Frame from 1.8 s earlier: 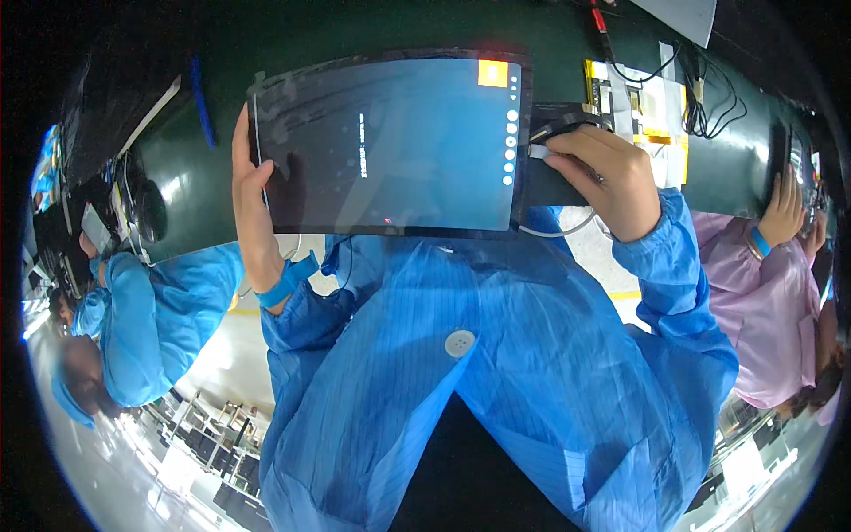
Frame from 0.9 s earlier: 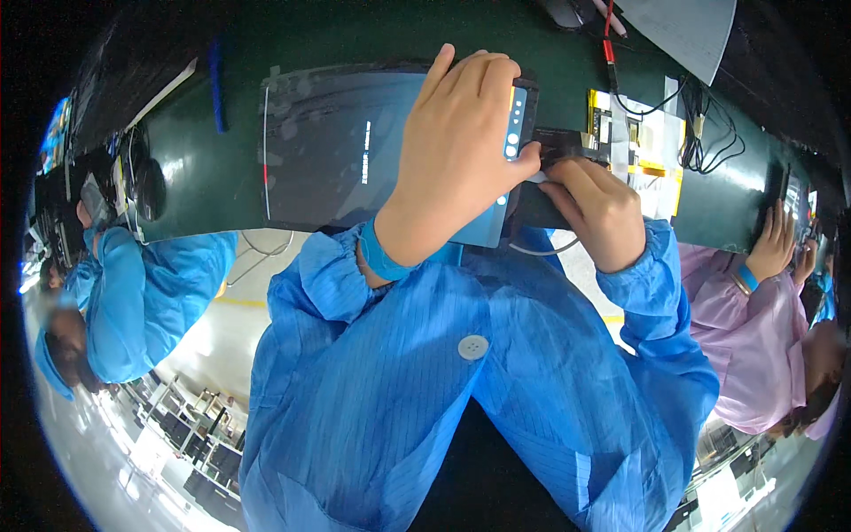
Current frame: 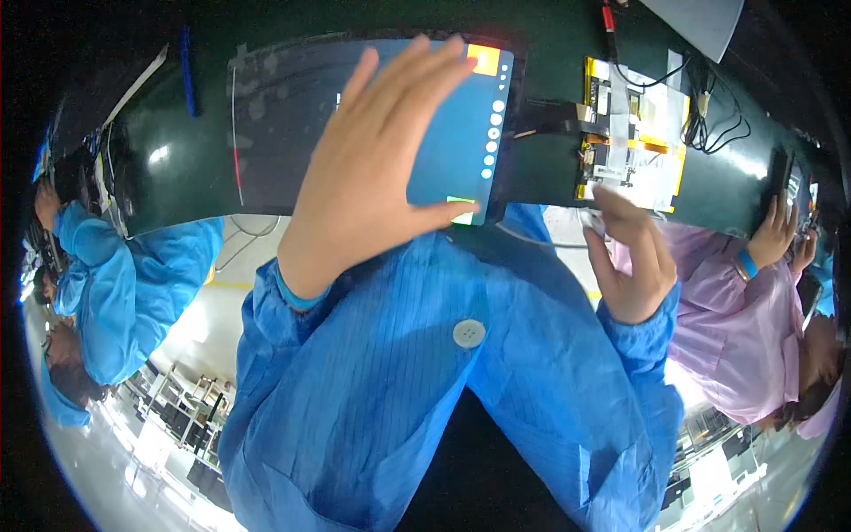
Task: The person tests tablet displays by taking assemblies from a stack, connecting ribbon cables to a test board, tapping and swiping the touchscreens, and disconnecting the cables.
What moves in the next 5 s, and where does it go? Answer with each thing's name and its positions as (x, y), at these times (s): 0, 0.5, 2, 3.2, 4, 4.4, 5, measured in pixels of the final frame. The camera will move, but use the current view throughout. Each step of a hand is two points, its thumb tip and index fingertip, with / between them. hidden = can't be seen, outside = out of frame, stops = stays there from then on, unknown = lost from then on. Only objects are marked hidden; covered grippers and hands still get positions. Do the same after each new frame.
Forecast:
red USB adapter cable: (608, 17) (608, 17) (783, 143) (558, 159) (535, 166) (527, 163) (530, 152)
left hand: (460, 192)/(484, 57) (321, 154)/(254, 88) (335, 227)/(350, 213) (287, 208)/(289, 170) (220, 124)/(226, 82) (219, 129)/(230, 80) (513, 122)/(501, 31)
right hand: (581, 236)/(603, 237) (642, 122)/(647, 121) (779, 161)/(765, 127) (568, 176)/(578, 168) (547, 179)/(555, 166) (534, 176)/(545, 163) (545, 161)/(554, 153)

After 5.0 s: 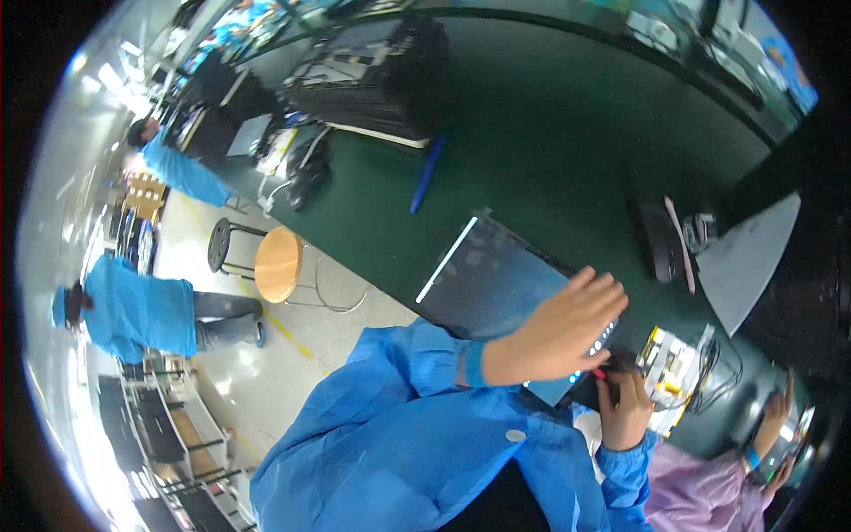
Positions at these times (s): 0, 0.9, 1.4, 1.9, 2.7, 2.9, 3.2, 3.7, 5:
tablet display assembly: (512, 299) (516, 304) (520, 319) stops
red USB adapter cable: (600, 375) (601, 377) (598, 383) (605, 391) (620, 387) (620, 387) (620, 387) (608, 372) (604, 368)
left hand: (604, 354)/(625, 298) (612, 348)/(630, 313) (609, 352)/(630, 322) (563, 286)/(571, 233) (399, 260)/(396, 232) (405, 261)/(403, 234) (413, 266)/(410, 239) (437, 257)/(457, 241) (599, 341)/(622, 300)
right hand: (607, 384)/(615, 380) (607, 384)/(617, 382) (605, 393)/(616, 388) (625, 415)/(637, 397) (662, 256)/(670, 213) (661, 258)/(669, 221) (657, 360)/(666, 354) (607, 382)/(616, 376) (609, 392)/(619, 375)

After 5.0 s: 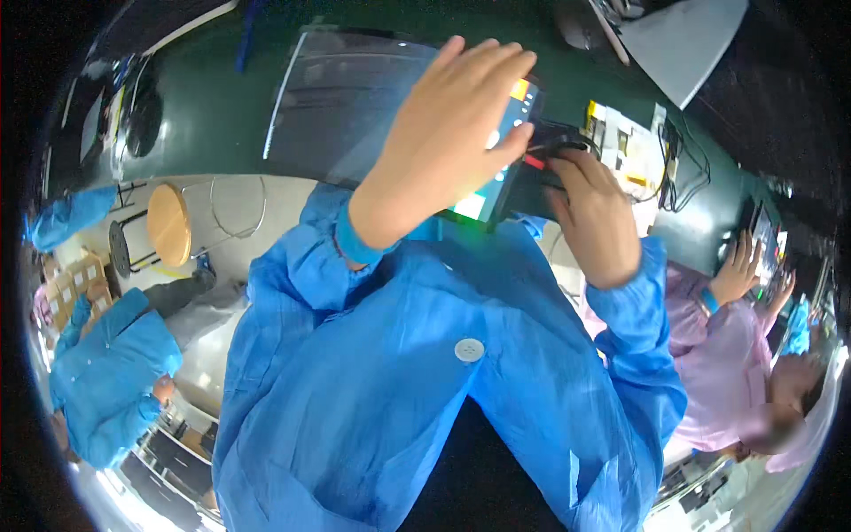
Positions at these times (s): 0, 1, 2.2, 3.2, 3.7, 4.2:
tablet display assembly: (399, 122) (432, 124) (400, 117) (390, 127) stops
red USB adapter cable: (536, 162) (547, 173) (531, 164) (547, 183) stops
left hand: (516, 119)/(530, 57) (545, 115)/(537, 55) (246, 77)/(289, 47) (278, 77)/(302, 71) (265, 62)/(292, 55) (266, 68)/(276, 54)
right hand: (554, 191)/(559, 166) (557, 190)/(567, 175) (539, 181)/(550, 176) (520, 36)/outside (520, 26)/outside (565, 91)/(570, 71)

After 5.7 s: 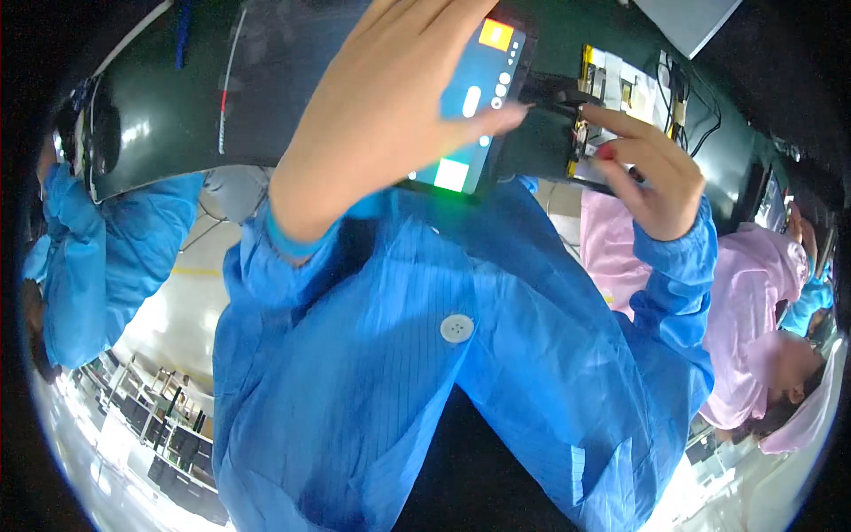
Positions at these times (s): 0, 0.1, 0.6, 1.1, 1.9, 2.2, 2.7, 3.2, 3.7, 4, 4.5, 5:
tablet display assembly: (372, 86) (384, 79) stops
red USB adapter cable: (608, 154) (675, 113) (633, 35) stops
left hand: (517, 85)/outside (464, 139)/(497, 23) (370, 119)/outside unknown
right hand: (600, 158)/(617, 145) (648, 115)/(658, 111) (664, 53)/(666, 24) unknown

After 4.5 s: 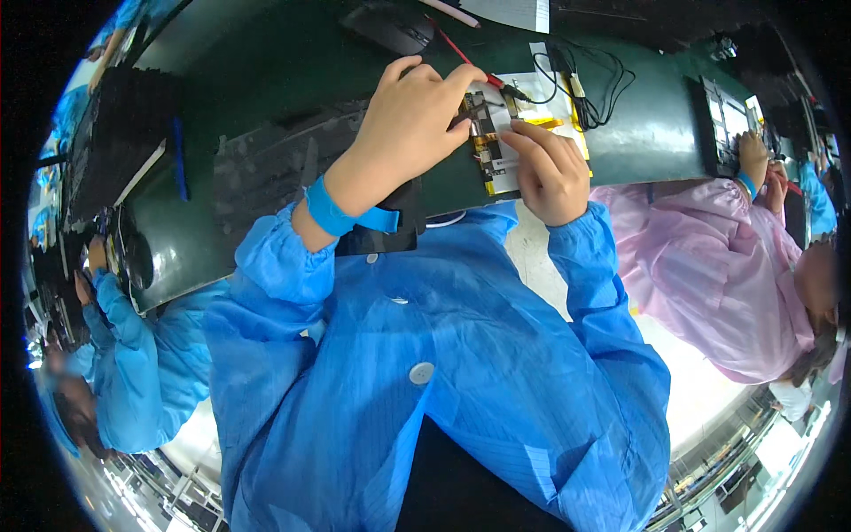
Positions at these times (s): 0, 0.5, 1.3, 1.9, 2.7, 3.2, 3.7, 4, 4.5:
tablet display assembly: (316, 182) (319, 183) (307, 180) (309, 148) (312, 164) stops
left hand: (462, 114)/(483, 82) (359, 220)/(369, 149) (321, 239)/(320, 183) (255, 63)/(277, 68) (259, 111)/(289, 77) (130, 169)/(153, 131) (163, 228)/(170, 209) (171, 245)/(175, 226) (173, 257)/(178, 240)
right hand: (525, 163)/(509, 133) (473, 217)/(442, 179) (468, 193)/(456, 143) (475, 147)/(474, 100) (369, 184)/(353, 124) (679, 106)/(704, 91) (712, 64)/(721, 67) (734, 92)/(739, 97) (744, 110)/(744, 113)

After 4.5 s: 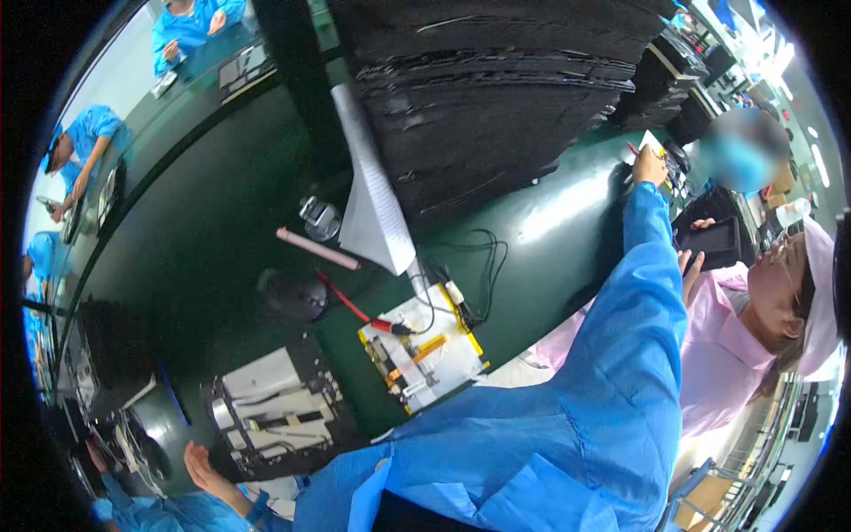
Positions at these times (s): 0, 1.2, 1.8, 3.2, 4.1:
tablet display assembly: (279, 410) (279, 410) (279, 410) (279, 410) (262, 425)
red pen: (633, 149) (372, 466) (388, 469) (561, 223) (527, 242)
left hand: (190, 458)/(188, 443) (191, 401)/(181, 388) (187, 409)/(194, 390) (192, 405)/(200, 394) (278, 475)/(209, 429)
right hand: (644, 154)/(644, 156) (354, 443)/(366, 436) (358, 429)/(369, 441) (570, 215)/(550, 195) (362, 451)/(335, 402)

